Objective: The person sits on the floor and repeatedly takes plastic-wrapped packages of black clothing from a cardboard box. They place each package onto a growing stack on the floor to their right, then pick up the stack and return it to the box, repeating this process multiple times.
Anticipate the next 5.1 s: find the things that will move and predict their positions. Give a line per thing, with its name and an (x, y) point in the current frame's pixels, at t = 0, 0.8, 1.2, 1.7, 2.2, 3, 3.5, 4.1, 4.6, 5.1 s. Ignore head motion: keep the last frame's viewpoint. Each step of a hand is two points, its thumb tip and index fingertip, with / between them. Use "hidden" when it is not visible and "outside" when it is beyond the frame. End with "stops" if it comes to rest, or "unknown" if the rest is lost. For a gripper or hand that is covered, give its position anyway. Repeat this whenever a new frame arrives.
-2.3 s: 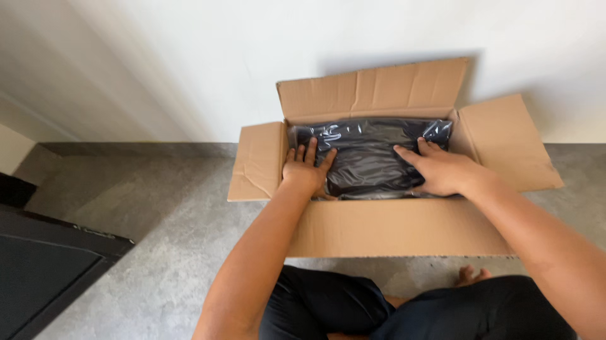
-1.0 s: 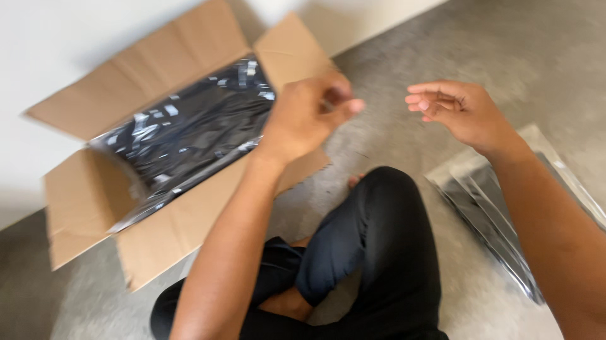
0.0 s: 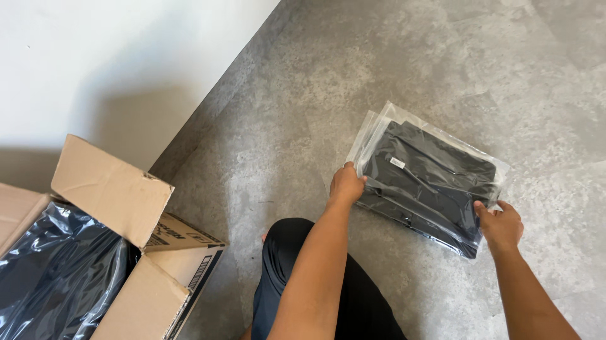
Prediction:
black clothing in clear plastic bag: (431, 177) (434, 186) (431, 186) (413, 172) (305, 142) outside outside (16, 318) (51, 295) (46, 296)
left hand: (363, 177)/(351, 167) (369, 169)/(355, 170) (362, 175)/(374, 166) (338, 166)/(348, 139) (187, 200)/(197, 147) outside outside outside outside outside
right hand: (477, 202)/(500, 203) (483, 206)/(494, 193) (485, 207)/(493, 188) (468, 188)/(479, 164) (385, 138)/(384, 95) (46, 228)/outside (9, 252)/outside (76, 330)/outside (96, 312)/(22, 292) outside/(38, 334)

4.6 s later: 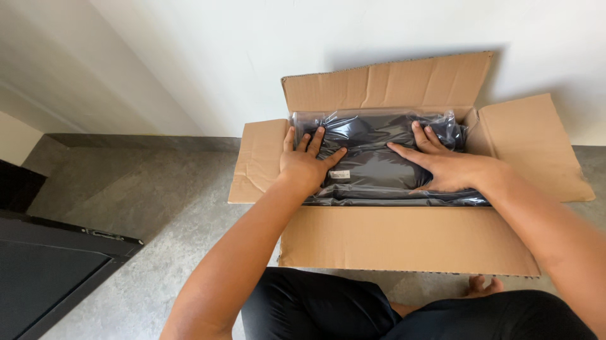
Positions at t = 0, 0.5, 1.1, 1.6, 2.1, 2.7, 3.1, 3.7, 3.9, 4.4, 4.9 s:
left hand: (319, 187)/(339, 150) (316, 185)/(337, 152) (336, 174)/(350, 142) (344, 162)/(345, 147) outside outside outside/(591, 327) outside outside outside outside
right hand: (408, 199)/(393, 147) (399, 196)/(386, 176) (404, 189)/(395, 147) (418, 170)/(415, 137) outside outside outside outside outside outside outside

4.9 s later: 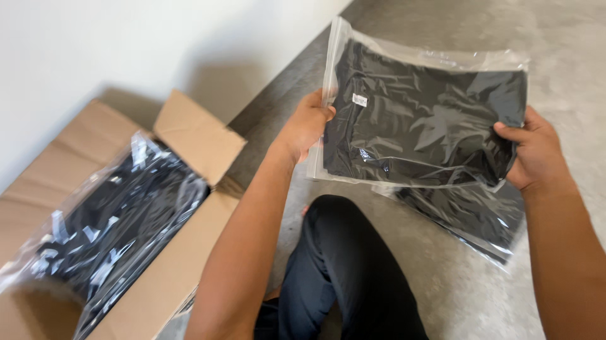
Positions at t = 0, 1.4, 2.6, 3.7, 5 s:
black clothing in clear plastic bag: (424, 118) (243, 156) (249, 185) (102, 246) (102, 246)
black clothing in clear plastic bag: (469, 217) (469, 217) (469, 217) (469, 217) (427, 190)
left hand: (330, 109)/(339, 91) (126, 202)/(77, 179) (195, 248)/(182, 205) (150, 223)/(144, 201) (365, 176)/(356, 176)
right hand: (494, 129)/(499, 108) (276, 115)/(279, 77) (259, 219)/(232, 176) (164, 180)/(148, 165) (469, 227)/(477, 226)

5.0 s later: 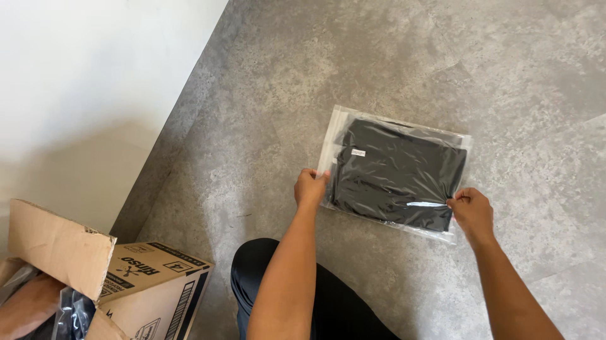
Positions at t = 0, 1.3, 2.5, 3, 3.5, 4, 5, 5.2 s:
black clothing in clear plastic bag: (396, 178) (385, 180) (396, 183) (396, 182) (277, 160) (175, 175) (27, 329) (37, 335)
left hand: (328, 176)/(319, 177) (326, 175)/(328, 177) (339, 164)/(326, 170) (329, 165)/(335, 154) (191, 202)/(186, 168) (32, 291)/outside outside outside
right hand: (445, 204)/(453, 201) (350, 127)/(354, 124) (443, 189)/(465, 187) (451, 184)/(450, 166) (336, 127)/(328, 107) (264, 119)/(248, 84) (35, 260)/(4, 248) (27, 284)/outside

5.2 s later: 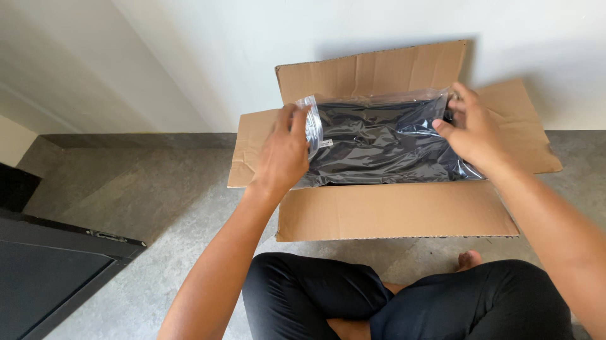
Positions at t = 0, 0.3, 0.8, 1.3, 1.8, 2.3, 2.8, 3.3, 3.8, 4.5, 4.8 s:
black clothing in clear plastic bag: (379, 140) (374, 140) (368, 147) (370, 145) (374, 139) stops
left hand: (299, 144)/(309, 108) (329, 169)/(338, 154) (310, 181)/(297, 154) (329, 166)/(338, 135) (363, 160)/(366, 143) outside outside (602, 320)/(594, 303) outside outside outside
right hand: (436, 122)/(457, 84) (406, 175)/(392, 136) (408, 185)/(394, 140) (402, 174)/(391, 141) (440, 164)/(429, 138) outside outside outside outside outside outside

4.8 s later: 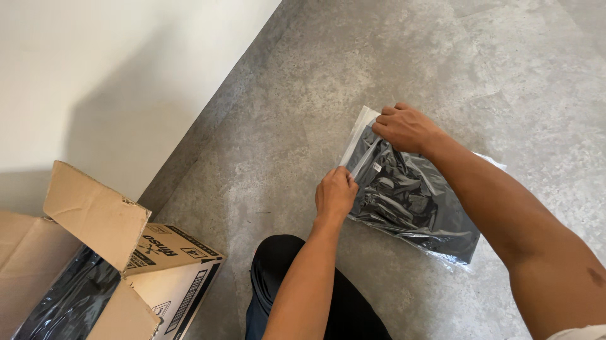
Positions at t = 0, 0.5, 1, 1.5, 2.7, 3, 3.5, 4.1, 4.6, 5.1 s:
black clothing in clear plastic bag: (415, 192) (420, 193) (428, 201) (433, 204) (279, 225) (28, 335) outside outside outside outside
left hand: (351, 182)/(348, 181) (358, 175)/(350, 180) (374, 177)/(354, 179) (363, 184)/(360, 165) (174, 214)/(170, 169) outside outside outside outside outside
right hand: (381, 136)/(383, 131) (442, 143)/(458, 119) (491, 212)/(497, 212) (491, 210)/(493, 201) (394, 178)/(381, 143) (215, 199)/(182, 144) (33, 290)/outside (60, 291)/outside outside/(47, 327) (145, 320)/(84, 305)

